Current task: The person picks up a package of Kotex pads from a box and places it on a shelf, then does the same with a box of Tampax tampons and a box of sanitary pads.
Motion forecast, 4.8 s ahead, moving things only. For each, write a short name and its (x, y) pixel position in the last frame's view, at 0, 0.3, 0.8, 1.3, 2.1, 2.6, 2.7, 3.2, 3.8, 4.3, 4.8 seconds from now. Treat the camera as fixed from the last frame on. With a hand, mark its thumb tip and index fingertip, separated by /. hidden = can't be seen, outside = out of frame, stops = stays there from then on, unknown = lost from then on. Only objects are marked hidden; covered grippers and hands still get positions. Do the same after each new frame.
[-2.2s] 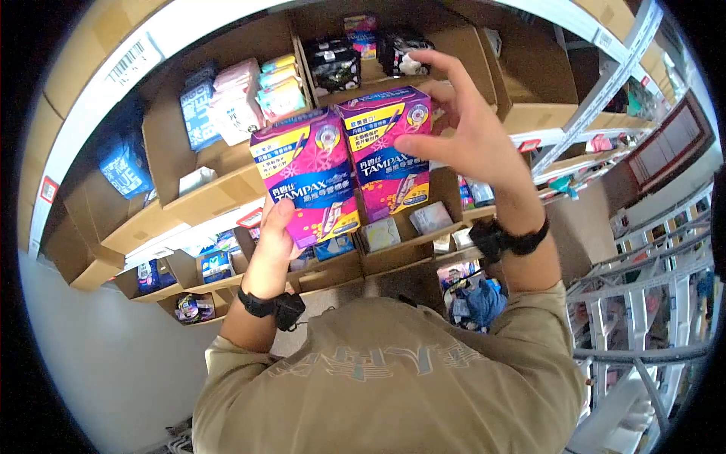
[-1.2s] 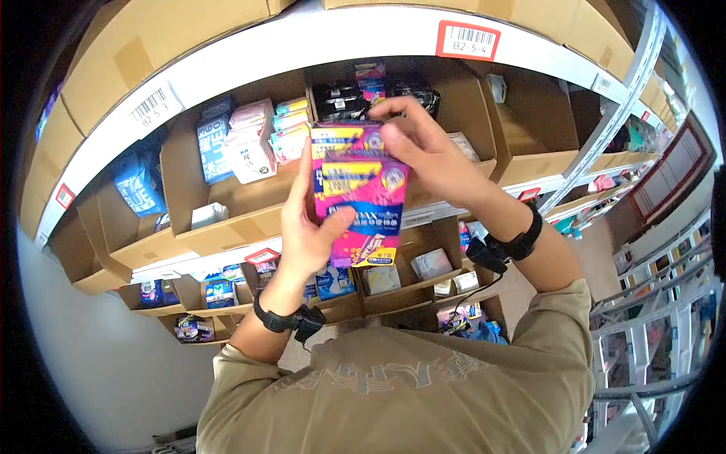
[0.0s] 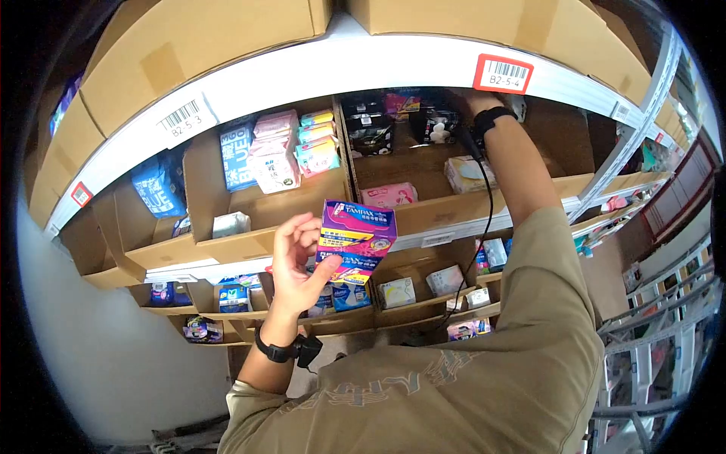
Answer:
pink Tampax box: (355, 242) (353, 246) (359, 212) (416, 107) (406, 121) (407, 110) stops
black and pink pad pack: hidden hidden hidden hidden hidden hidden hidden hidden (446, 389) (451, 384) (495, 372)
left hand: (339, 256)/(308, 211) (337, 260)/(307, 215) (345, 220)/(313, 189) (395, 179)/(378, 155) (391, 187)/(384, 171) (392, 197)/(386, 185) (391, 206)/(386, 194) (507, 333)/(511, 330) (490, 356)/(491, 355) (489, 355)/(489, 355) (500, 359)/(499, 354)
right hand: (443, 65)/(454, 56) (441, 64)/(451, 53) (396, 81)/(394, 63) (448, 95)/(446, 75) (409, 87)/(415, 71) (382, 158)/(379, 144) (399, 166)/(392, 139) (507, 367)/(508, 365) (447, 379)/(449, 387) (460, 380)/(454, 381) (504, 378)/(494, 372)

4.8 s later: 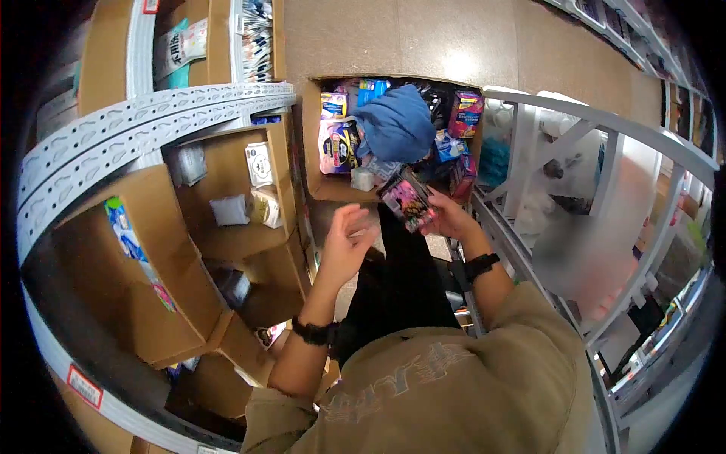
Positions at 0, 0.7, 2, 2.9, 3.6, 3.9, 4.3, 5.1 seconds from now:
black and pink pad pack: (407, 200) (320, 217) (367, 251) outside outside outside outside outside
blue cloth: (396, 124) (384, 133) (402, 142) (361, 360) stops
left hand: (376, 226)/(366, 208) (313, 210)/(306, 198) (324, 222)/(352, 198) outside outside outside outside outside
right hand: (430, 192)/(410, 188) (394, 125)/(393, 116) (374, 184)/(384, 155) outside outside outside outside outside

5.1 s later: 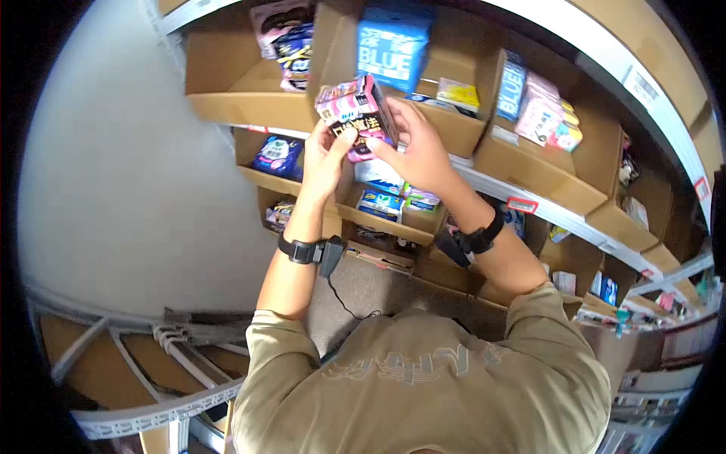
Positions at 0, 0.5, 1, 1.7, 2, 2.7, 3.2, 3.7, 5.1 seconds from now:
black and pink pad pack: (357, 118) (423, 131) (533, 168) (628, 227) (638, 236) (653, 261) (616, 306) (601, 308) (505, 265)
left hand: (351, 127)/(349, 110) (417, 124)/(419, 115) (534, 165)/(529, 151) (630, 225)/(628, 212) (641, 234)/(637, 226) (658, 258)/(654, 250) (621, 306)/(617, 295) (593, 314)/(600, 300) (473, 273)/(470, 265)
right hand: (374, 140)/(382, 102) (448, 175)/(464, 136) (554, 207)/(575, 177) (633, 240)/(653, 225) (626, 249)/(646, 228) (660, 259)/(674, 254) (611, 315)/(615, 309) (600, 316)/(603, 312) (507, 279)/(512, 267)

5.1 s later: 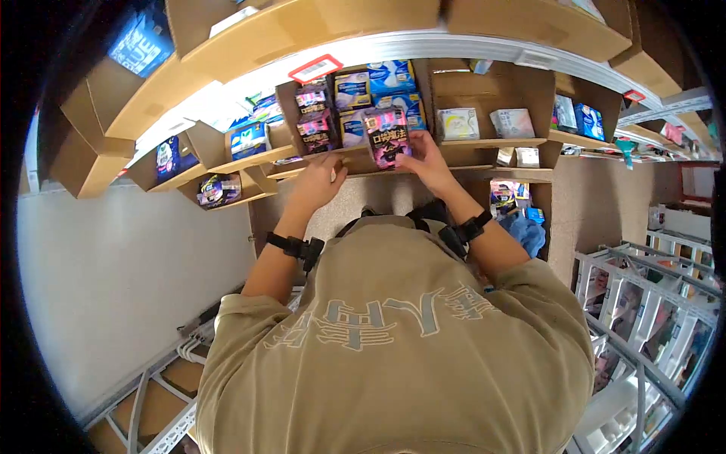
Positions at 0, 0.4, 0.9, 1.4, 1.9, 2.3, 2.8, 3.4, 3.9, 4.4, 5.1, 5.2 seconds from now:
black and pink pad pack: (388, 137) (267, 168) (248, 189) (235, 183) (227, 195) (228, 195) (233, 193) (216, 184) (209, 176) (229, 192) (265, 164) (281, 148)
black and pink pad pack: (316, 132) (316, 132) (318, 130) (282, 163) (283, 169) (284, 170) (272, 148) (250, 162) (248, 157) (314, 128) (301, 125) (301, 125)
left hand: (345, 167)/(339, 158) (259, 163)/(260, 148) (242, 182)/(245, 167) (209, 169)/(234, 147) (201, 174)/(241, 153) (198, 176)/(238, 150) (203, 178)/(242, 148) (187, 174)/(225, 139) (181, 171)/(220, 139) (228, 188)/(239, 166) (261, 158)/(265, 152) (279, 145)/(284, 139)
right hand: (396, 154)/(403, 133) (308, 151)/(314, 127) (318, 135)/(331, 106) (280, 158)/(294, 113) (281, 160)/(299, 135) (281, 143)/(299, 129) (242, 161)/(290, 108) (245, 207)/(243, 120) (260, 184)/(258, 113) (322, 131)/(317, 103) (306, 126)/(321, 88) (299, 156)/(307, 117)

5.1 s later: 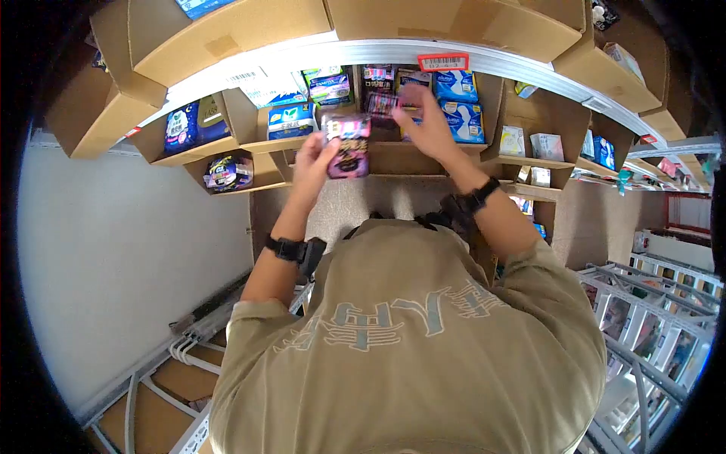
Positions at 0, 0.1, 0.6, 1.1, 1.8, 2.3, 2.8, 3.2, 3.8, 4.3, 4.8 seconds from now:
black and pink pad pack: (346, 145) (371, 132) (413, 115) (387, 112) (416, 95) hidden hidden hidden hidden hidden hidden
black and pink pad pack: (383, 112) (383, 112) (382, 96) (386, 80) hidden hidden hidden hidden hidden hidden hidden
blue cloth: hidden hidden (532, 251) (532, 251) (532, 251) (532, 251) (532, 251) (532, 251) (532, 247) (593, 264) (653, 257)
pink Tampax box: hidden hidden hidden hidden hidden (517, 285) (512, 286) (562, 269) (584, 229) (608, 230) (639, 248)
left hand: (334, 138)/(336, 133) (360, 128)/(361, 124) (388, 120)/(387, 103) (368, 94)/(377, 81) (429, 131)/(432, 115) (562, 215)/(564, 213) (556, 246)/(558, 244) (554, 266)/(566, 257) (587, 217)/(577, 224) (613, 216)/(604, 225) (636, 234)/(630, 240)
right hand: (392, 114)/(409, 80) (386, 143)/(394, 106) (403, 123)/(424, 91) (386, 122)/(388, 91) (496, 200)/(497, 191) (507, 275)/(510, 281) (513, 284)/(512, 295) (558, 269)/(555, 275) (532, 256)/(538, 257) (588, 269)/(588, 269) (645, 256)/(652, 255)

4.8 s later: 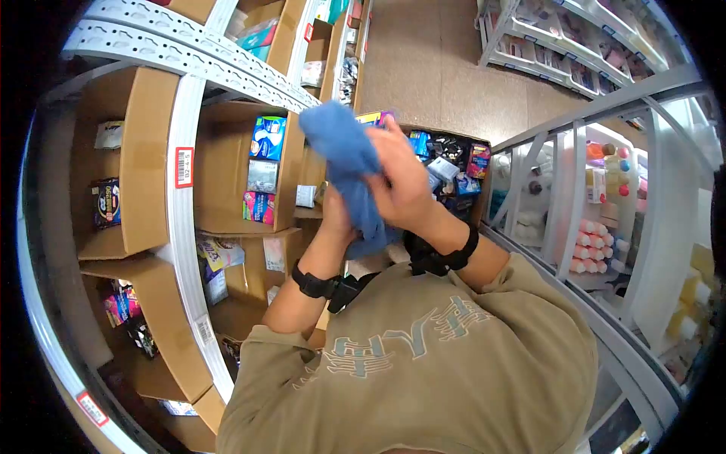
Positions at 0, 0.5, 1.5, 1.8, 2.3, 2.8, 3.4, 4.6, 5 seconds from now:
blue cloth: (352, 170) (376, 148) (420, 176) (400, 183) (429, 164) (348, 256) hidden hidden hidden
pink Tampax box: (374, 121) (331, 144) (346, 164) (336, 146) (340, 183) (274, 301) outside outside outside
left hand: (336, 159)/(362, 143) (344, 165)/(351, 130) (303, 136)/(354, 111) (295, 144)/(333, 119) (292, 170)/(315, 154) (234, 293)/(243, 268) outside outside outside
right hand: (367, 163)/(360, 137) (353, 188)/(371, 116) (411, 196)/(412, 158) (368, 220)/(410, 152) (425, 181)/(433, 161) (287, 299)/(253, 235) outside outside outside

